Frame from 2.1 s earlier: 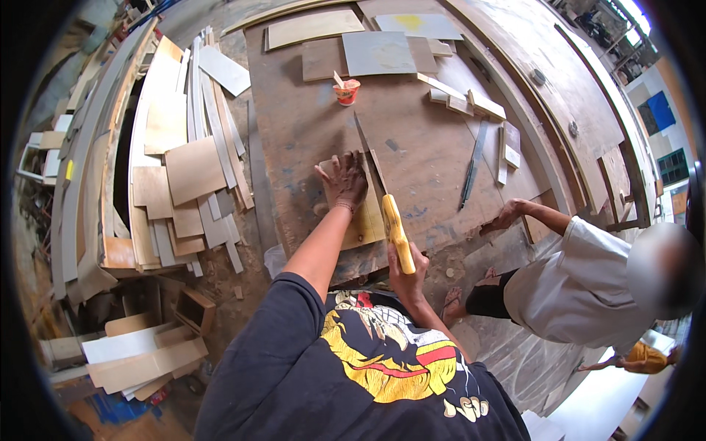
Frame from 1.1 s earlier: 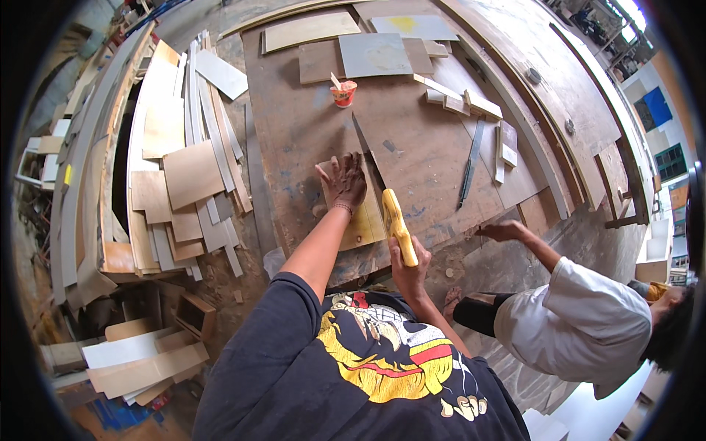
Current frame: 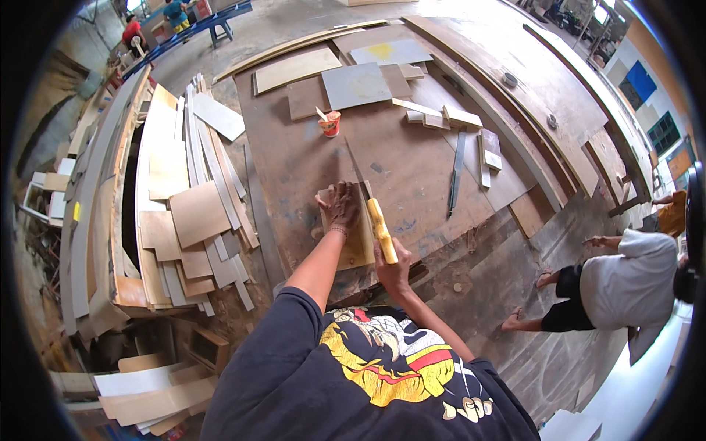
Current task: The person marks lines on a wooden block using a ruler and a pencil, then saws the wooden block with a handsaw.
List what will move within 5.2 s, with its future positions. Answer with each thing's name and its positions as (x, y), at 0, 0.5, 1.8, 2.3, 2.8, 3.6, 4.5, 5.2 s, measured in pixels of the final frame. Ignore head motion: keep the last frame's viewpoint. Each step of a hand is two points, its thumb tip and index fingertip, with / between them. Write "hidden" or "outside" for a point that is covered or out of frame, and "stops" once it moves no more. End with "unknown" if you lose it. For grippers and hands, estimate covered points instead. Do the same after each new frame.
handsaw with yellow handle: (370, 200) (385, 187) (403, 204) (404, 208) (397, 207) (417, 226) (498, 322) (533, 343)
pencil-marked wooden board: (347, 227) (352, 221) (355, 235) (359, 244) (357, 239) (359, 249) (431, 335) (468, 350)
left hand: (349, 197)/(350, 183) (344, 192)/(342, 178) (370, 204)/(363, 199) (377, 214)/(369, 211) (383, 211)/(375, 208) (394, 215)/(388, 210) (471, 308)/(463, 295) (507, 335)/(499, 321)
right hand: (376, 241)/(382, 246) (394, 227)/(394, 235) (379, 244)/(379, 255) (379, 244)/(377, 256) (369, 246)/(368, 258) (390, 270)/(384, 282) (460, 353)/(457, 362) (497, 355)/(498, 364)

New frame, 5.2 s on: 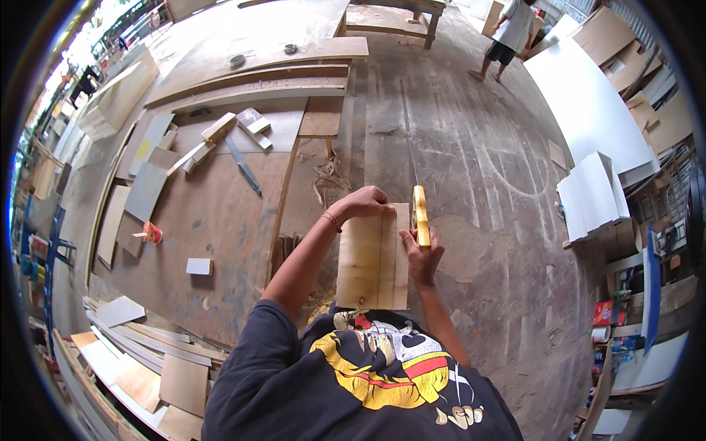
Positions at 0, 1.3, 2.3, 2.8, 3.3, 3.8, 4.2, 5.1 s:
handsaw with yellow handle: (418, 190) (370, 107) (370, 88) (360, 91) (353, 94) (348, 93) stops
pencil-marked wooden board: (373, 256) (335, 143) (334, 128) stops
left hand: (393, 210)/(377, 210) (326, 120)/(316, 124) (337, 116)/(338, 111) (343, 118)/(345, 112) (343, 117)/(346, 109) (343, 118)/(349, 106) (344, 117)/(349, 107) (343, 118)/(344, 114)
right hand: (402, 231)/(414, 235) (362, 126)/(369, 130) (370, 102)/(370, 109) (359, 110)/(362, 117) (349, 116)/(352, 122) (345, 114)/(349, 118) (345, 114)/(348, 117) (344, 108)/(347, 112)

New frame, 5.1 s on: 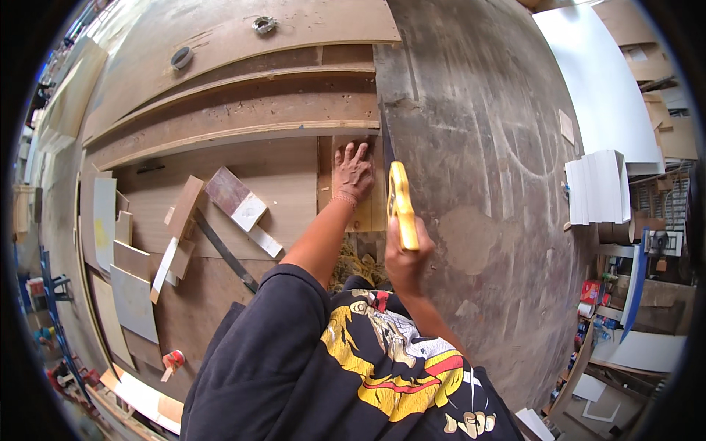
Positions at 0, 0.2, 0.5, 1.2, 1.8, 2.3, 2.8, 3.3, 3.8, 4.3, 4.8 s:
handsaw with yellow handle: (394, 172) (402, 152) (399, 173) (392, 143) (395, 171) (396, 173) (413, 160) (397, 140) (403, 148) (407, 184) (404, 174)
right hand: (401, 213)/(405, 220) (403, 192)/(408, 200) (398, 210)/(404, 219) (397, 176)/(401, 184) (399, 209)/(404, 214) (401, 214)/(406, 217) (412, 190)/(414, 193) (396, 174)/(403, 180) (405, 189)/(410, 193) (410, 230)/(417, 234) (410, 214)/(415, 216)

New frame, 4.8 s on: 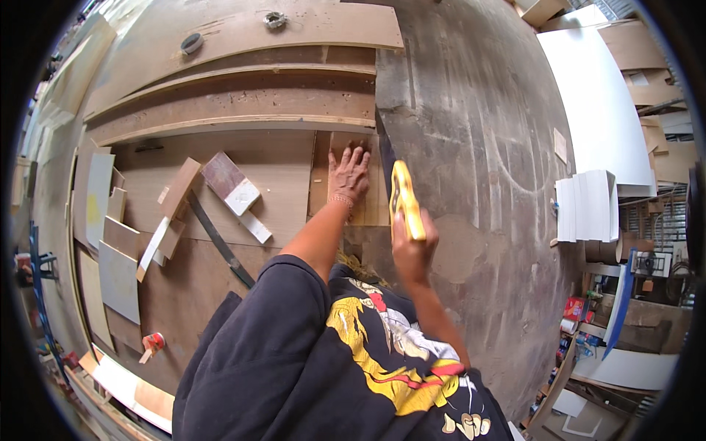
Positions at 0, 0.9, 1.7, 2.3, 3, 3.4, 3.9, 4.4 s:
handsaw with yellow handle: (397, 172) (397, 153) (386, 153) (391, 169) (386, 177) (390, 184) (387, 148) (391, 154)
left hand: (364, 167)/(367, 151) (362, 170)/(361, 153) (361, 180)/(366, 160) (362, 180)/(368, 159) (361, 182)/(368, 159) (357, 183)/(364, 157) (358, 178)/(363, 157) (366, 180)/(366, 158)
right hand: (400, 210)/(405, 213) (400, 186)/(401, 190) (381, 184)/(387, 187) (390, 205)/(394, 208) (383, 210)/(390, 212) (387, 222)/(393, 226) (384, 174)/(390, 177) (388, 184)/(394, 186)

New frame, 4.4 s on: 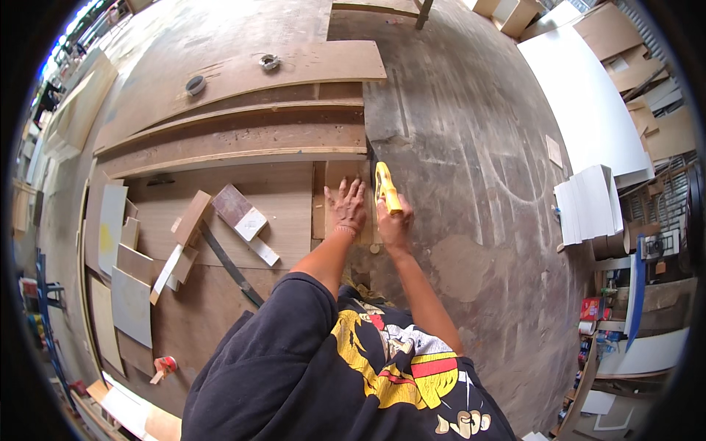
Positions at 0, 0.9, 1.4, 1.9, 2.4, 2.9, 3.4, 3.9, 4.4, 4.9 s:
handsaw with yellow handle: (381, 173) (389, 183) (384, 180) (393, 211) (385, 183) (386, 183) (386, 181) (385, 171) (397, 210) (386, 179)
right hand: (381, 201)/(386, 203) (388, 216)/(391, 216) (387, 207)/(392, 207) (397, 253)/(401, 253) (385, 215)/(390, 217) (383, 217)/(388, 217) (387, 215)/(391, 212) (384, 194)/(391, 196) (399, 254)/(402, 255) (388, 207)/(393, 210)

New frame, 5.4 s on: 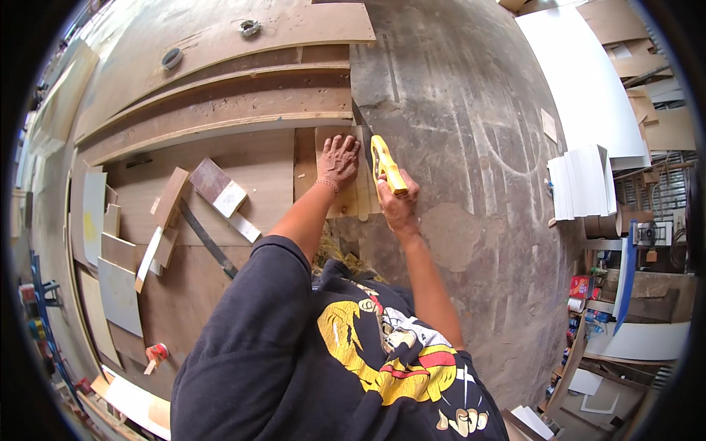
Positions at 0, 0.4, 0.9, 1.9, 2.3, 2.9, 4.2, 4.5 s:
handsaw with yellow handle: (376, 147) (376, 151) (379, 159) (382, 160) (385, 181) (386, 176) (377, 148) (375, 146)
right hand: (381, 182)/(383, 179) (377, 194)/(379, 191) (378, 199)/(381, 196) (386, 207)/(389, 203) (392, 235)/(392, 230) (386, 226)/(389, 221) (381, 188)/(382, 185) (379, 186)/(381, 183)

